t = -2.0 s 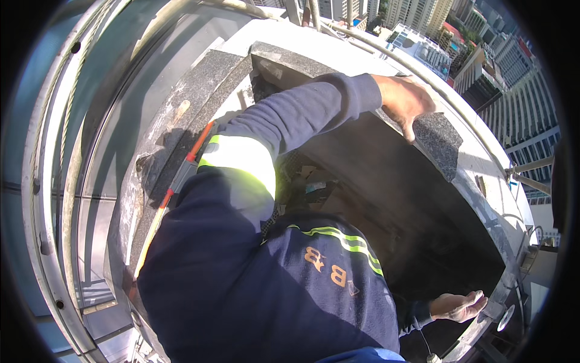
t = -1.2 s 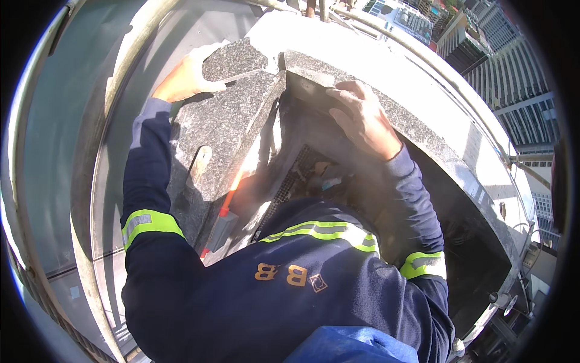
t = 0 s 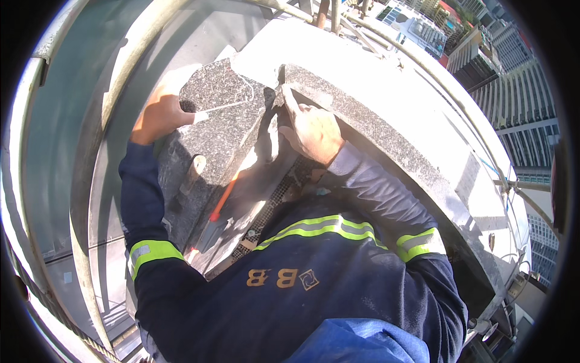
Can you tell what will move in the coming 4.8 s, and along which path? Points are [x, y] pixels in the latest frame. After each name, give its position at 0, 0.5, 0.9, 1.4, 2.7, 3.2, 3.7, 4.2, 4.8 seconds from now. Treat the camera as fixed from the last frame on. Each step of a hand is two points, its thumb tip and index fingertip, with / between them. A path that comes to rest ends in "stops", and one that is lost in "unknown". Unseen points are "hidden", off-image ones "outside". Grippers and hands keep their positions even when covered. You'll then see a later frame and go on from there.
speckled granite piece: [217, 88] [198, 111] [199, 115] [232, 90] [265, 68] [268, 68] [261, 63] [254, 60] [251, 60]
left hand: [202, 114]/[187, 93] [178, 136]/[173, 98] [185, 138]/[184, 97] [206, 112]/[213, 73] [242, 77]/[272, 48] [249, 77]/[271, 47] [235, 56]/[236, 53] [226, 57]/[231, 50] [224, 60]/[224, 54]
right hand: [287, 125]/[287, 87] [277, 122]/[280, 89] [284, 120]/[291, 90] [313, 140]/[321, 142] [391, 145]/[399, 136] [375, 132]/[385, 117] [293, 94]/[292, 77] [288, 97]/[290, 79] [267, 85]/[274, 59]

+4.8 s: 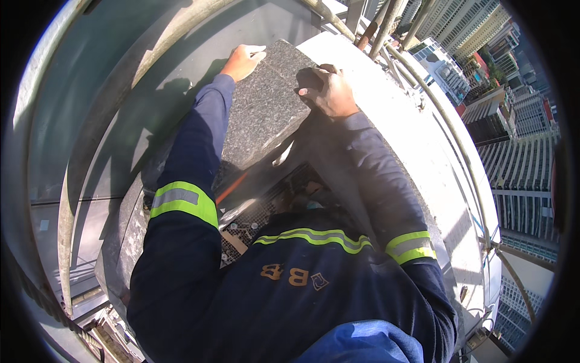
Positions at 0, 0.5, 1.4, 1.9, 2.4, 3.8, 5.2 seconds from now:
wide putty knife with adhesive: [155, 209] [155, 209] [155, 209] [155, 209] [155, 209] [156, 211] [245, 284]
narrow wooden-handled putty knife: [205, 171] [205, 171] [205, 171] hidden hidden [201, 184] [269, 299]
left hand: [263, 54]/[263, 48] [268, 60]/[263, 46] [269, 61]/[263, 47] [268, 63]/[263, 48] [283, 76]/[270, 59] [164, 233]/[147, 232] [250, 293]/[228, 288]
right hand: [299, 93]/[313, 70] [314, 91]/[317, 72] [309, 100]/[312, 66] [309, 104]/[317, 69] [305, 91]/[317, 63] [207, 161]/[205, 145] [282, 261]/[261, 247]

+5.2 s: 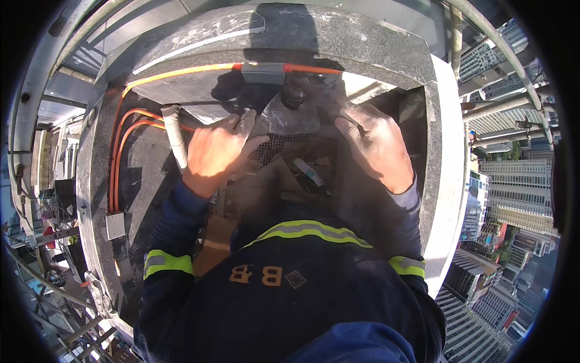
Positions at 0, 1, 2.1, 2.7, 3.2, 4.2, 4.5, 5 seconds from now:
wide putty knife with adhesive: [283, 116] [284, 120] [303, 125] [316, 109] [304, 92] [315, 111] [316, 125] [316, 127]
narrow wooden-handled putty knife: [342, 109] [314, 124] [337, 122] [373, 101] [393, 110] [350, 114] [354, 127] [354, 144]
left hand: [260, 140]/[250, 116] [261, 140]/[250, 113] [279, 144]/[268, 116] [274, 137]/[271, 107] [274, 123]/[258, 96] [286, 137]/[273, 111] [293, 145]/[281, 118] [295, 146]/[281, 126]
right hand: [338, 125]/[335, 99] [338, 142]/[317, 113] [360, 148]/[343, 119] [377, 133]/[381, 98] [411, 147]/[392, 130] [368, 153]/[363, 127] [378, 163]/[371, 137] [382, 174]/[378, 148]

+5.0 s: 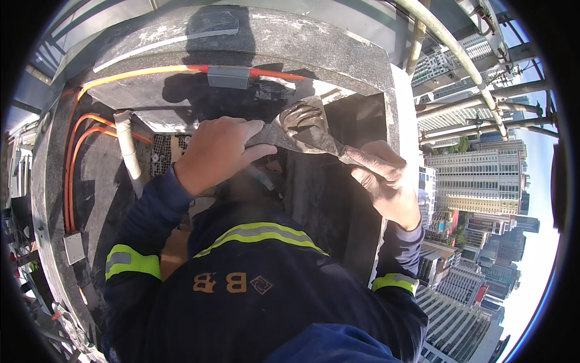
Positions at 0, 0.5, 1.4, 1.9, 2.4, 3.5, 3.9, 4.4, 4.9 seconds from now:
wide putty knife with adhesive: [288, 130] [312, 128] [301, 121] [298, 125] [295, 110] [299, 130] [303, 124] [306, 129] [324, 141]
narrow wooden-handled putty knife: [328, 145] [359, 133] [360, 129] [337, 97] [346, 103] [343, 121] [346, 122] [358, 136] [367, 142]
left hand: [273, 149]/[256, 129] [282, 154]/[269, 122] [267, 142]/[263, 109] [251, 125]/[252, 120] [274, 131]/[259, 100] [282, 148]/[250, 142] [285, 141]/[254, 135] [285, 148]/[265, 134] [291, 153]/[283, 141]
right hand: [357, 172]/[354, 149] [364, 164]/[368, 139] [389, 141]/[369, 136] [371, 88]/[367, 89] [380, 138]/[370, 110] [377, 147]/[361, 125] [381, 147]/[364, 123] [390, 163]/[379, 140] [381, 176]/[381, 155]

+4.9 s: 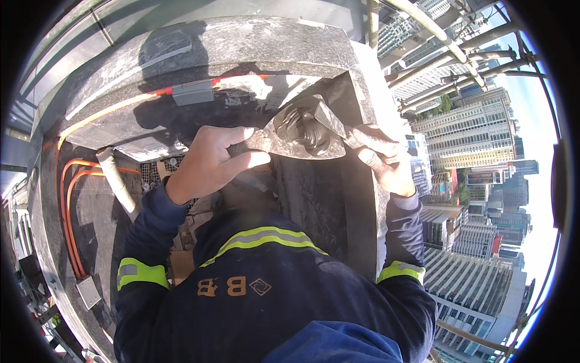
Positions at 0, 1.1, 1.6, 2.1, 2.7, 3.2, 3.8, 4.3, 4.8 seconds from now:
wide putty knife with adhesive: [292, 135] [267, 119] [255, 135] [259, 130] [277, 131] [285, 136] [269, 109] [271, 135] [261, 112]
narrow wooden-handled putty knife: [336, 125] [306, 134] [291, 144] [289, 130] [323, 122] [336, 121] [326, 131] [327, 116] [296, 90]
left hand: [261, 155]/[252, 145] [260, 167]/[251, 144] [245, 166]/[236, 143] [249, 166]/[239, 142] [251, 164]/[242, 173] [249, 166]/[241, 176] [241, 156]/[236, 125] [241, 170]/[233, 145] [247, 145]/[221, 149]
right hand: [358, 155]/[353, 134] [324, 162]/[308, 174] [317, 171]/[306, 147] [314, 159]/[301, 135] [348, 149]/[341, 122] [354, 148]/[348, 128] [351, 161]/[333, 150] [358, 126]/[344, 117] [347, 98]/[317, 84]

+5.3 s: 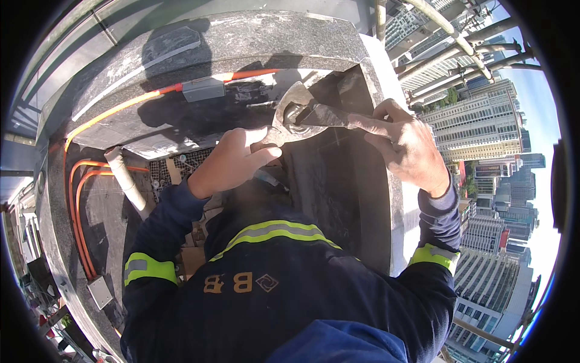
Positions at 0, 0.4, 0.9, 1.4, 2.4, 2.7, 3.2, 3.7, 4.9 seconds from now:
wide putty knife with adhesive: [290, 120] [295, 127] [293, 114] [290, 123] [295, 97] [297, 109] [290, 112] [309, 125] [301, 98]
narrow wooden-handled putty knife: [333, 117] [338, 112] [334, 130] [324, 121] [315, 120] [332, 103] [326, 112] [355, 104] [345, 124]
left hand: [269, 152]/[258, 155] [278, 159]/[272, 155] [276, 155]/[263, 146] [277, 157]/[265, 146] [294, 140]/[287, 119] [282, 147]/[278, 130] [272, 154]/[259, 149] [273, 159]/[257, 167] [276, 140]/[276, 113]
right hand: [375, 137]/[354, 118] [378, 132]/[360, 108] [357, 134]/[338, 129] [355, 147]/[339, 124] [348, 146]/[318, 135] [351, 144]/[352, 118] [360, 143]/[348, 117] [377, 131]/[368, 106] [366, 156]/[347, 141]

